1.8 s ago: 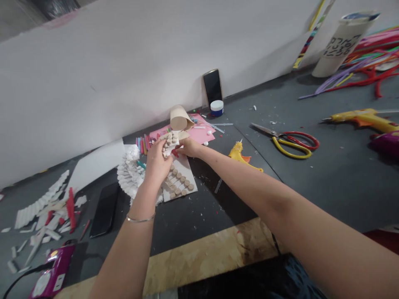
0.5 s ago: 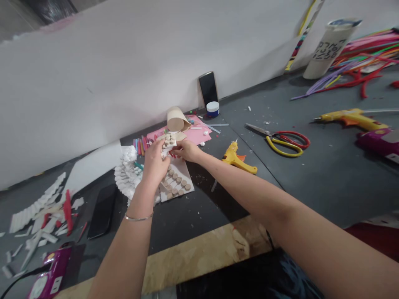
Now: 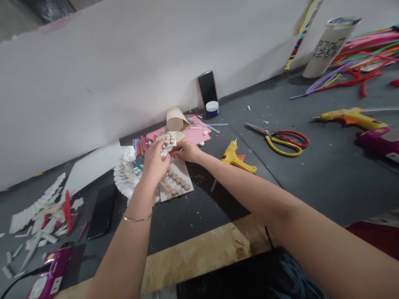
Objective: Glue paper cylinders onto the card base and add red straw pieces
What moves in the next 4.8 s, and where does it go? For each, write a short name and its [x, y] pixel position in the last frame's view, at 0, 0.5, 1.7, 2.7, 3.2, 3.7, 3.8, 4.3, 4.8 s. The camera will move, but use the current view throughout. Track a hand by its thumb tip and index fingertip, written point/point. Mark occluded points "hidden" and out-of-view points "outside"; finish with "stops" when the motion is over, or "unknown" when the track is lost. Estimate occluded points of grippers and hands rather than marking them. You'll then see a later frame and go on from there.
beige paper-cylinder staircase on white card base: [173, 169] [173, 169] [169, 168] [182, 148] [197, 158] [190, 185] [189, 191] [183, 201] [185, 203]
left hand: [165, 155]/[166, 139] [165, 155]/[165, 139] [158, 194]/[154, 183] [157, 180]/[161, 173] unknown
right hand: [173, 153]/[172, 153] [174, 154]/[172, 154] [183, 165]/[182, 162] [194, 150]/[198, 150] [206, 160]/[211, 160] unknown

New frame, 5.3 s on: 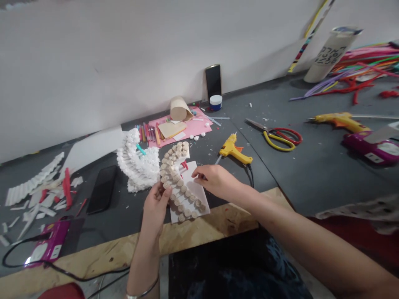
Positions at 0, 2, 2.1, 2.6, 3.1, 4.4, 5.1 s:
yellow hot glue gun with orange trigger: [232, 149] [232, 149] [232, 149] [232, 149] [232, 147] [258, 191] [212, 225]
right hand: [199, 180]/[193, 179] [206, 197]/[207, 200] [208, 198]/[208, 202] [236, 172]/[231, 169] [237, 161]/[238, 150] [248, 202]/[256, 202] [218, 228]/[219, 224]

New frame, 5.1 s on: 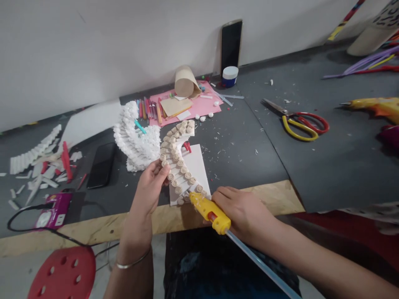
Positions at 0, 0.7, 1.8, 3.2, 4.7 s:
yellow hot glue gun with orange trigger: [211, 213] [208, 207] [211, 204] [225, 213] [239, 153]
right hand: [216, 214]/[218, 210] [219, 207]/[219, 206] [226, 204]/[223, 204] [231, 207]/[234, 211] [241, 159]/[243, 154]

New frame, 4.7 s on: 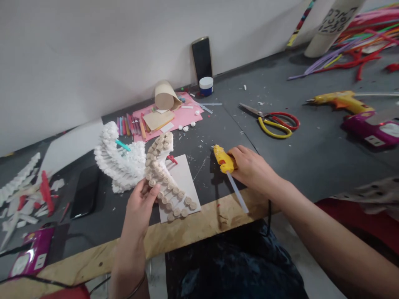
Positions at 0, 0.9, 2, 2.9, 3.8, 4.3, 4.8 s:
short red straw piece: hidden [171, 158] [182, 170] [215, 132] [223, 137] stops
right hand: [227, 166]/[228, 160] [188, 176]/[180, 182] [194, 179]/[194, 182] [219, 141]/[214, 139] [225, 146]/[222, 145] [204, 193]/[196, 194] [207, 195]/[196, 193]

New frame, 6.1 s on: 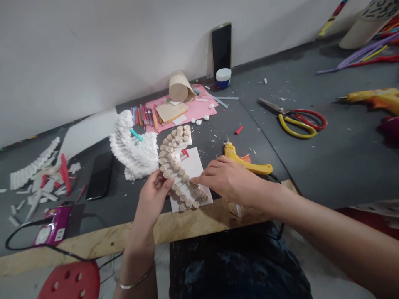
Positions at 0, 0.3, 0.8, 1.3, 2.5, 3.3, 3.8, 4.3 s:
beige paper-cylinder staircase on white card base: [183, 170] [182, 170] [183, 170] [183, 170] [184, 151] [168, 105] [174, 121] [182, 131]
left hand: [174, 177]/[168, 169] [173, 177]/[168, 168] [162, 167]/[151, 156] [159, 157]/[143, 140] [157, 182]/[153, 172] [164, 138]/[172, 133] [170, 146]/[169, 134] [175, 157]/[174, 144]
right hand: [211, 185]/[192, 181] [210, 185]/[192, 181] [220, 161]/[212, 162] [200, 145]/[196, 144] [201, 139]/[206, 137] [194, 115]/[203, 118] [204, 122]/[210, 125] [208, 131]/[207, 131]

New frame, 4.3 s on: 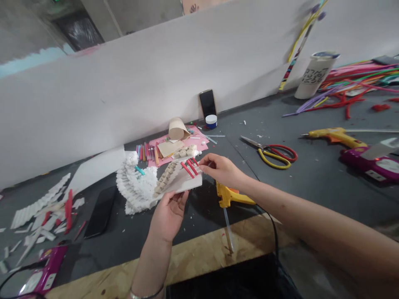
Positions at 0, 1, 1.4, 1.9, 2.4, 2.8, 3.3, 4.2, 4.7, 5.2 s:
beige paper-cylinder staircase on white card base: [178, 173] [188, 185] [192, 185] [192, 185] [189, 186] [187, 183] [196, 192] [203, 196] [202, 194] [198, 197]
yellow hot glue gun with orange trigger: [228, 195] [228, 195] [228, 195] [230, 187] [248, 178] [257, 178] stops
left hand: [175, 191]/[174, 178] [183, 220]/[186, 213] [228, 223]/[232, 213] [189, 191]/[183, 181] [191, 183]/[188, 160] [191, 177]/[188, 157] [197, 185]/[195, 173] [200, 184]/[196, 167] [202, 184]/[197, 163] [196, 183]/[189, 162]
right hand: [201, 168]/[201, 167] [203, 182]/[200, 180] [220, 127]/[212, 122] [245, 198]/[240, 195] [262, 182]/[258, 182] [242, 186]/[236, 182] [208, 178]/[207, 179] [208, 181]/[209, 179] [207, 178]/[209, 181] [205, 181]/[205, 180]

